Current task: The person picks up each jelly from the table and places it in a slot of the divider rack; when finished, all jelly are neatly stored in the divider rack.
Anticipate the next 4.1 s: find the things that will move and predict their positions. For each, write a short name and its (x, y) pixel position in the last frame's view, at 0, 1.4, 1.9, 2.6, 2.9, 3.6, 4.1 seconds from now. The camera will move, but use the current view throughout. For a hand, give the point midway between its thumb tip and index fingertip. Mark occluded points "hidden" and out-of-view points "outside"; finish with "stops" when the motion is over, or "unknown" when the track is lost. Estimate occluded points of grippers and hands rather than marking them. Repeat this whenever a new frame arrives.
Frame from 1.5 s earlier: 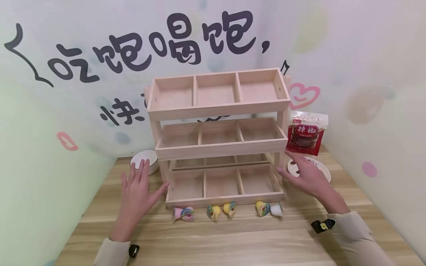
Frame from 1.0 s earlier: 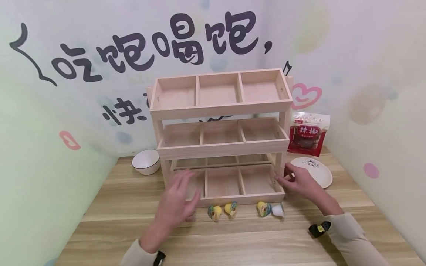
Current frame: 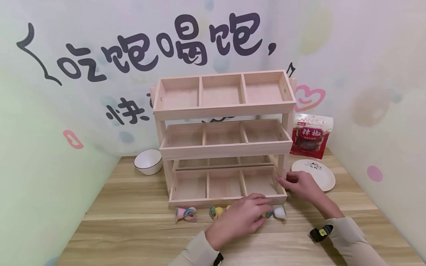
yellow jelly cup: (268, 213) (265, 215) (265, 205) (257, 181) (254, 181) stops
left hand: (269, 213) (264, 215) (266, 206) (253, 185) (250, 185) (249, 187) (249, 189)

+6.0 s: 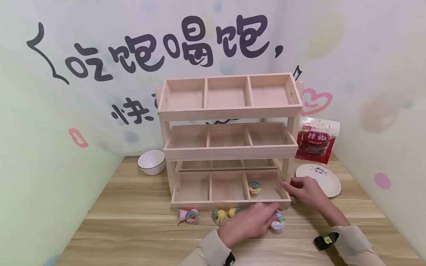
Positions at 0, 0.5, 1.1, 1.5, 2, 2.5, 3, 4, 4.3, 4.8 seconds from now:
white jelly cup: (278, 222) (277, 219) (274, 191) (267, 182) (270, 185) (269, 188) stops
left hand: (279, 214) (282, 221) (279, 192) (270, 183) (272, 187) (270, 191) (270, 190) (251, 194) (242, 207) (238, 219)

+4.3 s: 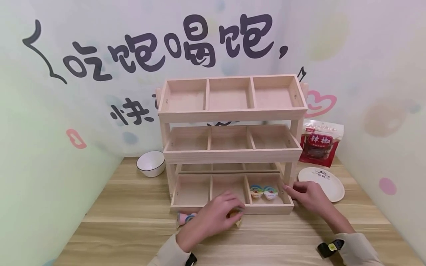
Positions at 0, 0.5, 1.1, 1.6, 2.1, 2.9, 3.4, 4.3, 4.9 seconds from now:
yellow jelly cup: (236, 218) (237, 218) (244, 223) (244, 225) (242, 223) (240, 207) (239, 190) stops
left hand: (244, 211) (240, 224) (244, 226) (245, 227) (245, 227) (243, 209) (243, 192) (243, 194) (236, 195)

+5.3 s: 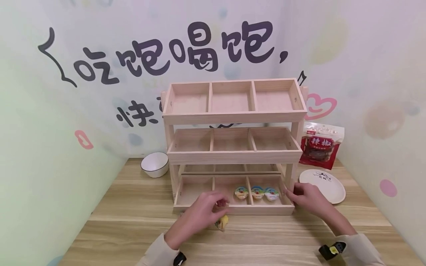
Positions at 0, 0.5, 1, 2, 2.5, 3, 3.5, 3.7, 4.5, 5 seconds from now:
yellow jelly cup: (222, 221) (223, 221) (227, 224) (229, 218) (232, 204) (229, 193) stops
left hand: (229, 207) (226, 222) (232, 227) (234, 220) (237, 205) (233, 194) stops

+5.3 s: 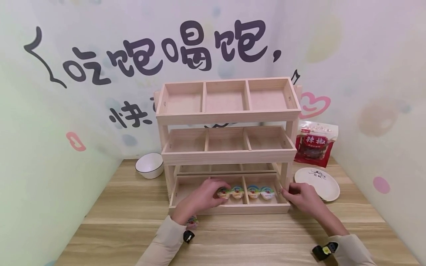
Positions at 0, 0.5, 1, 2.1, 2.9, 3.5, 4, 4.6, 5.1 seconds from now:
purple-pink jelly cup: (192, 222) (192, 222) (192, 222) (201, 227) (200, 224) (199, 223) (200, 224) (200, 223) (196, 202)
left hand: (228, 195) (215, 194) (199, 204) (204, 220) (207, 225) (205, 224) (205, 223) (205, 223) (202, 203)

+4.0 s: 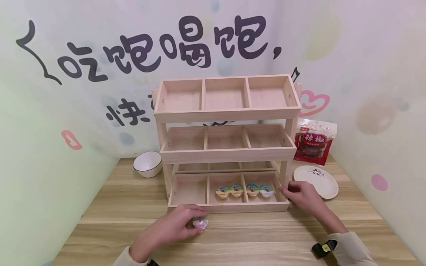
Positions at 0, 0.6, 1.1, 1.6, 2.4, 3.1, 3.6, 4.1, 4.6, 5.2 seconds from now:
purple-pink jelly cup: (200, 223) (200, 222) (195, 201) (196, 192) (199, 193) stops
left hand: (204, 222) (204, 222) (201, 202) (200, 192) (200, 195) (198, 194) (187, 198) (180, 216) (177, 222) (184, 225)

